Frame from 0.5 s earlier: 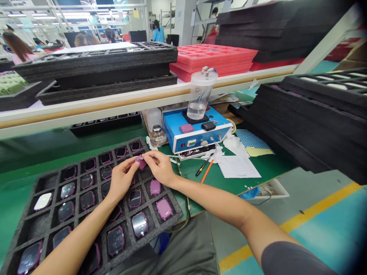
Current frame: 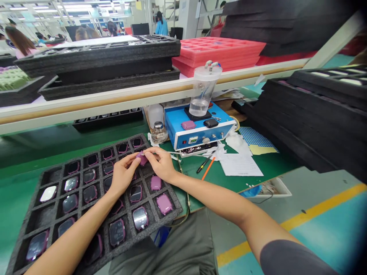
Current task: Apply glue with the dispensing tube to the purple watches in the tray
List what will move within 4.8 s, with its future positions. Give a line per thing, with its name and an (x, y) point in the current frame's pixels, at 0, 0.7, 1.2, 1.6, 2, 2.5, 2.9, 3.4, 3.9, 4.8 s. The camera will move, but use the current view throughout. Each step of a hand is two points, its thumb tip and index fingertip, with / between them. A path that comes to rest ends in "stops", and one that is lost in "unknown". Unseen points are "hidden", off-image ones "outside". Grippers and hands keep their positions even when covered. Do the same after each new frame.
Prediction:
glue dispensing tube: (179, 154) (181, 152) (190, 148) (187, 153) (180, 156) (179, 155) (178, 156) (178, 156) (181, 155) (184, 155)
purple watch: (142, 159) (144, 159) (148, 169) stops
right hand: (145, 153)/(143, 155) (150, 150)/(148, 152) (158, 145)/(158, 144) (159, 147)/(155, 147) (153, 153)/(150, 154) (155, 152)/(151, 153) (155, 153)/(151, 152) (155, 153)/(151, 152) (152, 152)/(149, 151) (151, 150)/(148, 150)

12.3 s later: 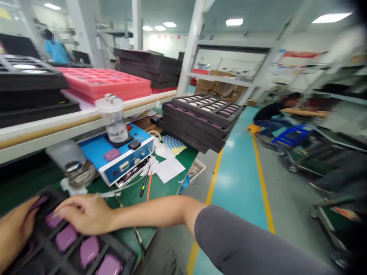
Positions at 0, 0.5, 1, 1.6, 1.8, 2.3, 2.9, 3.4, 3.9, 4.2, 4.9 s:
glue dispensing tube: (118, 190) (118, 198) (114, 206) (112, 208) (111, 208) (111, 208) (111, 208) (112, 205) (117, 199) stops
purple watch: hidden (47, 238) (48, 240) (53, 237) (53, 237) (54, 237) (55, 236) (52, 236) (54, 229) stops
right hand: (60, 212)/(59, 212) (74, 217)/(71, 218) (75, 222)/(69, 224) (73, 225)/(66, 225) (74, 224)/(66, 224) (74, 224)/(68, 223) (75, 223)/(67, 224) (72, 222)/(66, 222) (68, 220)/(63, 222) stops

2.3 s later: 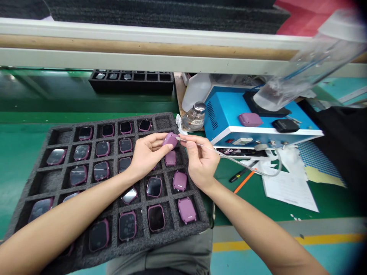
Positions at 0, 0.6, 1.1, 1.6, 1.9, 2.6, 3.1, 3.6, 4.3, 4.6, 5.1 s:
glue dispensing tube: (231, 159) (230, 159) (232, 156) (238, 155) (238, 155) (237, 155) (237, 155) (239, 156) (239, 156) (241, 160) (245, 163)
purple watch: (170, 141) (171, 141) (170, 139) (172, 135) (172, 135) (172, 136) (173, 135) (173, 135) (171, 134) (160, 116) (166, 123)
left hand: (178, 147)/(172, 136) (177, 148)/(172, 136) (178, 146)/(173, 133) (179, 145)/(171, 130) (179, 145)/(171, 130) (180, 147)/(171, 130) (180, 147)/(171, 131) (180, 146)/(172, 131) (176, 141)/(169, 133) (162, 122)/(162, 114) (147, 120)/(146, 116)
right hand: (189, 143)/(184, 139) (188, 143)/(183, 139) (189, 141)/(184, 137) (190, 137)/(184, 135) (190, 136)/(183, 134) (190, 137)/(183, 136) (190, 137)/(182, 135) (189, 136)/(183, 135) (191, 138)/(184, 136) (195, 140)/(185, 137) (196, 140)/(184, 139)

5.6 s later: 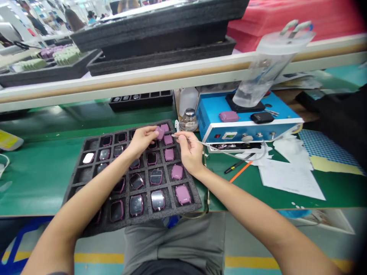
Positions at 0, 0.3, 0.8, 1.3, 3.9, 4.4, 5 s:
glue dispensing tube: (221, 151) (216, 149) (213, 148) (211, 147) (211, 140) (213, 139) (210, 141)
purple watch: (159, 133) (164, 137) (164, 136) (164, 137) hidden hidden (168, 131)
left hand: (159, 132)/(159, 128) (167, 142)/(163, 133) (168, 140)/(165, 133) (170, 142)/(168, 135) unknown
right hand: (181, 136)/(175, 135) (180, 136)/(175, 135) (180, 137)/(175, 136) (180, 137)/(176, 136) (176, 126)/(172, 126) stops

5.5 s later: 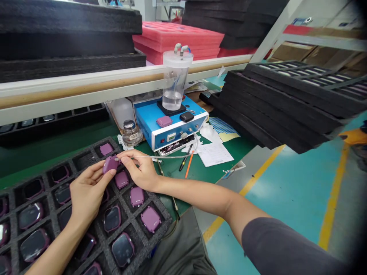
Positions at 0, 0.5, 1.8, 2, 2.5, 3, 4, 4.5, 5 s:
glue dispensing tube: (162, 157) (166, 164) (164, 165) (163, 166) (161, 167) (161, 167) (161, 163) (163, 161) (163, 161)
purple watch: (111, 164) (87, 161) (88, 166) stops
purple watch: hidden (95, 181) (109, 172) (109, 172) (110, 172) (110, 172) (108, 171) stops
left hand: (119, 170)/(108, 160) (90, 163)/(86, 156) (112, 177)/(101, 172) (113, 177)/(103, 170) (113, 177)/(108, 167) (113, 177)/(107, 167) (114, 175)/(106, 166) stops
right hand: (121, 158)/(116, 159) (125, 166)/(120, 166) (125, 167)/(120, 168) (125, 168)/(120, 168) (125, 168)/(120, 168) (125, 168)/(121, 168) (124, 167)/(119, 165) stops

